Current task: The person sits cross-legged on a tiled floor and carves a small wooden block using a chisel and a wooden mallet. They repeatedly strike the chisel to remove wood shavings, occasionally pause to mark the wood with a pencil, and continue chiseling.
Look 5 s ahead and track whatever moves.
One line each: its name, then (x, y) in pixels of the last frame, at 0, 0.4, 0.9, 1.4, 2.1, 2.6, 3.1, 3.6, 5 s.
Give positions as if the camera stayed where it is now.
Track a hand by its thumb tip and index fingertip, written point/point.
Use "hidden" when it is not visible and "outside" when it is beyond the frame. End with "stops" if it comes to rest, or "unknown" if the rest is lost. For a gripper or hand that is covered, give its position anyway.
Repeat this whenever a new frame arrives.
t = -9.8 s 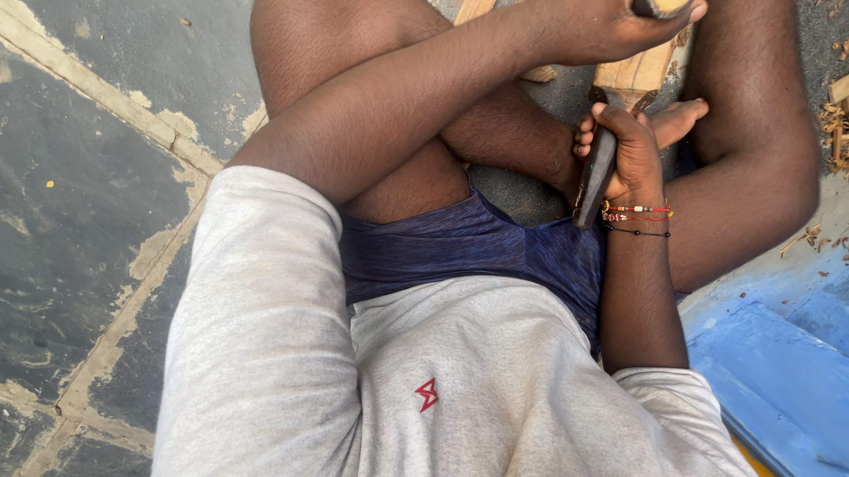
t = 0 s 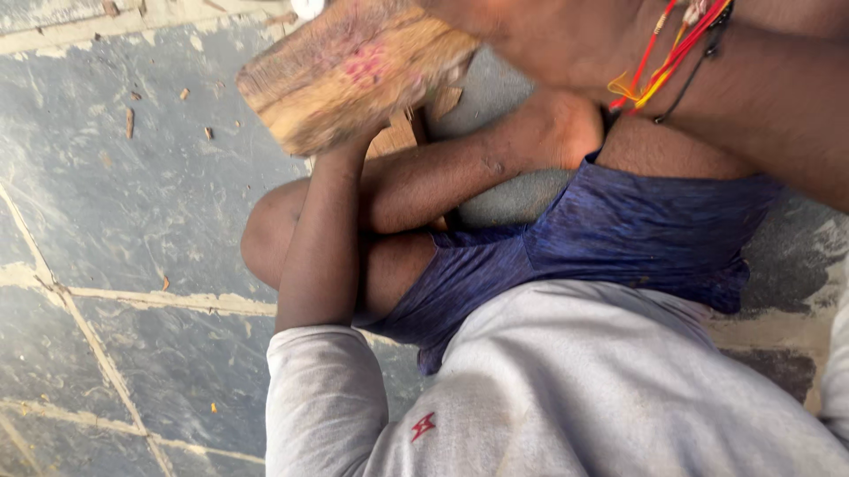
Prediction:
steel chisel with wooden handle: hidden (332, 68) (330, 76) (328, 84) (320, 81) (323, 49) (325, 51) (327, 53) (374, 117)
wooden mallet with dark handle: hidden (509, 6) (480, 23) (452, 38) (481, 75) (488, 74) hidden hidden (531, 42)
left hand: (390, 64)/(368, 55) (373, 34)/(364, 63) (392, 75)/(377, 80) (356, 55)/(356, 63) (285, 48)/(276, 62) (322, 11)/(332, 41) unknown

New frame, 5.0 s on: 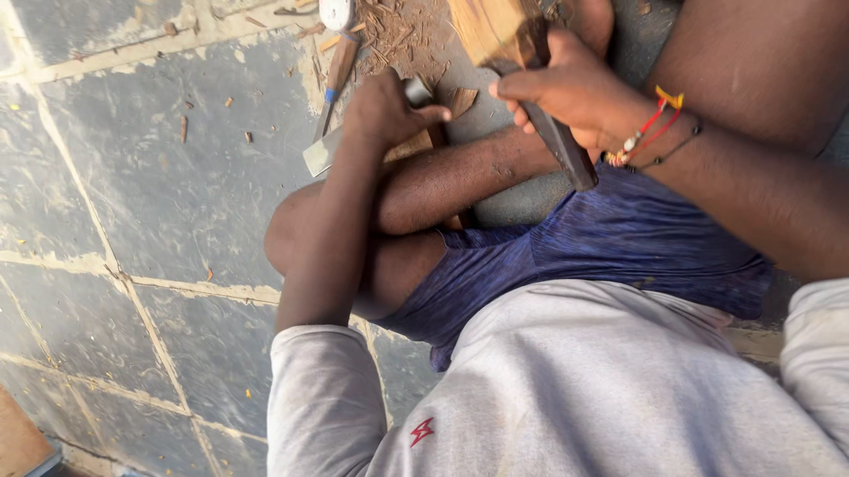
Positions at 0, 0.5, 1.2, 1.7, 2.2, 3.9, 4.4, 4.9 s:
steel chisel with wooden handle: (371, 122) (400, 77) (392, 98) (416, 94) (430, 99) (354, 72) (374, 66) (395, 61)
wooden mallet with dark handle: (511, 46) (540, 23) (524, 57) (535, 53) (534, 60) (504, 107) (505, 119) (497, 120)
notched wooden block: (417, 140) (433, 122) (431, 112) (417, 129) stops
left hand: (443, 117)/(392, 95) (434, 106)/(420, 46) (427, 114)/(412, 90) (429, 127)/(428, 92) (427, 124)/(425, 99) (304, 11)/(317, 38) unknown
right hand: (495, 88)/(505, 60) (522, 65)/(539, 42) (527, 98)/(532, 83) (546, 95)/(556, 97) (542, 99)/(553, 97) (507, 147)/(505, 126) (505, 154)/(504, 126) (496, 156)/(498, 129)

